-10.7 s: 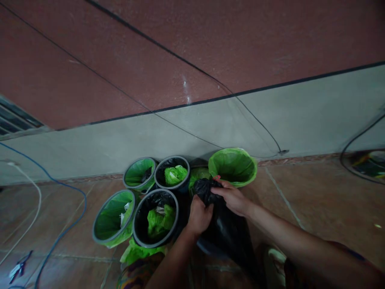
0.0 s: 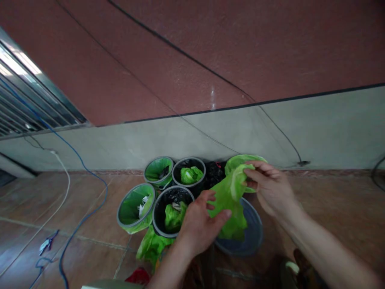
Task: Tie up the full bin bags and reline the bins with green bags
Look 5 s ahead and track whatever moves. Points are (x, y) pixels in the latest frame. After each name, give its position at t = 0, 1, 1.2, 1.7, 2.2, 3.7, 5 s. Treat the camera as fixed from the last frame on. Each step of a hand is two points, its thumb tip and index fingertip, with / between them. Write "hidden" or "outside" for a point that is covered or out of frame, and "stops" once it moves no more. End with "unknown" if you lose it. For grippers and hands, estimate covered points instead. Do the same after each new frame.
green bin bag: (229, 204) (235, 210) (239, 208) (237, 212) (237, 211) (241, 207) (243, 197)
left hand: (223, 208)/(213, 192) (219, 192)/(223, 191) (201, 189)/(207, 181) (209, 190)/(215, 180) (211, 199)/(214, 194) (205, 190)/(209, 183) (235, 188)/(242, 187)

